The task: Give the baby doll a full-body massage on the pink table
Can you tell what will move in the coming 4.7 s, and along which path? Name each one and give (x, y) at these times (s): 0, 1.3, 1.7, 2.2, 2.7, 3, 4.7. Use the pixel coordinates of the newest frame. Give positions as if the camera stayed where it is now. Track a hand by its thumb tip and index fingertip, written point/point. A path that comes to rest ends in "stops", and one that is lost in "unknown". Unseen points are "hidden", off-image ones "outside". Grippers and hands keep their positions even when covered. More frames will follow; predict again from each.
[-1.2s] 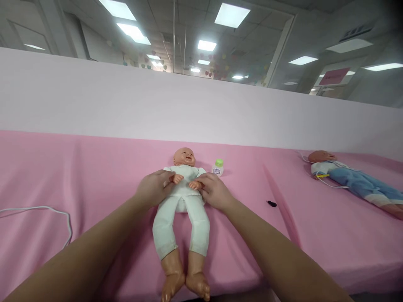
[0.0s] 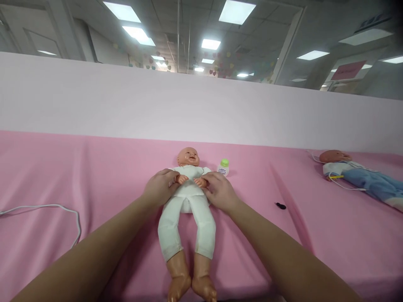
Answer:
left hand: (178, 181)/(180, 178) (152, 164)/(150, 164) (179, 184)/(182, 181) (170, 172)/(168, 172) (144, 172)/(135, 167) (148, 176)/(146, 171) (162, 277)/(163, 252)
right hand: (205, 186)/(200, 180) (230, 170)/(239, 162) (204, 189)/(196, 185) (212, 176)/(214, 167) (229, 173)/(230, 173) (230, 171)/(233, 169) (224, 171)/(220, 172)

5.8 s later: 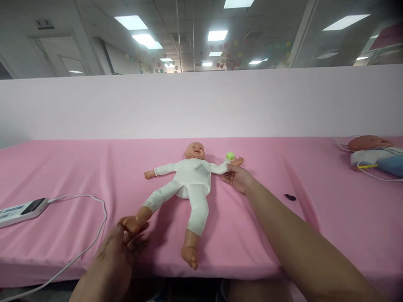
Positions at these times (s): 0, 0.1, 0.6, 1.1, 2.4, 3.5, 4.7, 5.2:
baby doll in white outfit: (190, 183) (190, 184) (190, 184) (189, 184) (189, 191) (194, 190) (193, 195) (192, 193)
left hand: (124, 218)/(134, 226) (129, 217)/(132, 225) (155, 202)/(151, 197) (182, 174)/(178, 178) (174, 187)/(171, 191) (152, 252)/(150, 231) (147, 254)/(145, 234) (147, 244)/(144, 221)
right hand: (227, 165)/(224, 165) (227, 166)/(224, 165) (212, 172)/(215, 160) (206, 180)/(198, 170) (202, 181)/(197, 171) (233, 167)/(239, 166) unknown

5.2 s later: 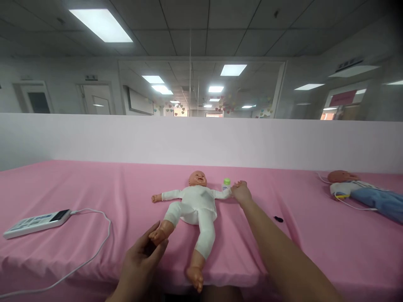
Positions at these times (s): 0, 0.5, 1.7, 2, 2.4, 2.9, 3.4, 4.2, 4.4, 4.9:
left hand: (166, 237)/(162, 223) (194, 201)/(192, 197) unknown
right hand: (233, 186)/(236, 179) (203, 202)/(199, 200) (226, 191)/(229, 186) (204, 202)/(197, 195) (205, 203)/(198, 198) (225, 192)/(226, 187) (222, 191)/(225, 184) (208, 200)/(203, 196) (213, 197)/(211, 191) (234, 195)/(235, 194)

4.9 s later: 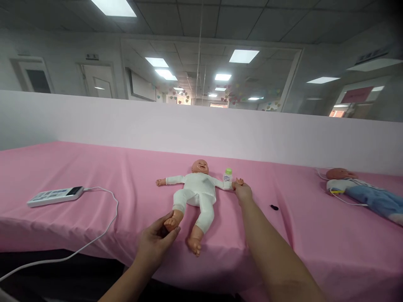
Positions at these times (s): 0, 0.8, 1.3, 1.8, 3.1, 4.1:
left hand: (179, 226)/(175, 212) (193, 203)/(190, 191) (194, 198)/(192, 187) (176, 230)/(173, 215) (168, 184)/(160, 182) unknown
right hand: (234, 184)/(235, 184) (208, 187)/(201, 181) (213, 179)/(212, 175) (231, 174)/(232, 177) (195, 250)/(203, 216) (218, 221)/(225, 209)

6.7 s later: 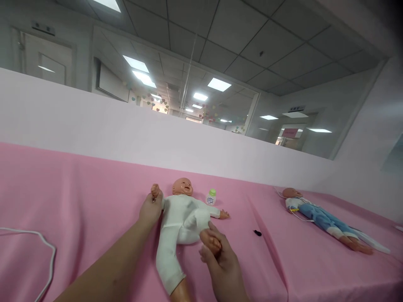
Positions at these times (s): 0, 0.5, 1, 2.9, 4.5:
left hand: (163, 192)/(164, 195) (154, 190)/(155, 196) (175, 205)/(175, 196) (175, 203)/(175, 197) (169, 194)/(168, 195)

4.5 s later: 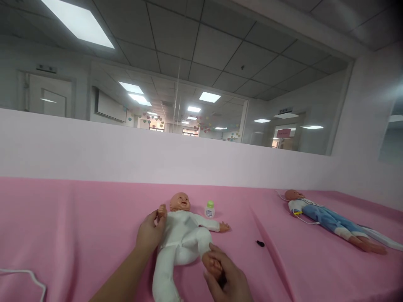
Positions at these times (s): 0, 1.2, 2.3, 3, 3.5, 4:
left hand: (165, 213)/(165, 214) (153, 212)/(153, 215) (144, 212)/(151, 215) (176, 225)/(173, 222) (146, 215)/(144, 217) (138, 222)/(138, 218)
right hand: (210, 272)/(208, 255) outside/(201, 301) outside (193, 251)/(192, 235) outside/(204, 301) outside

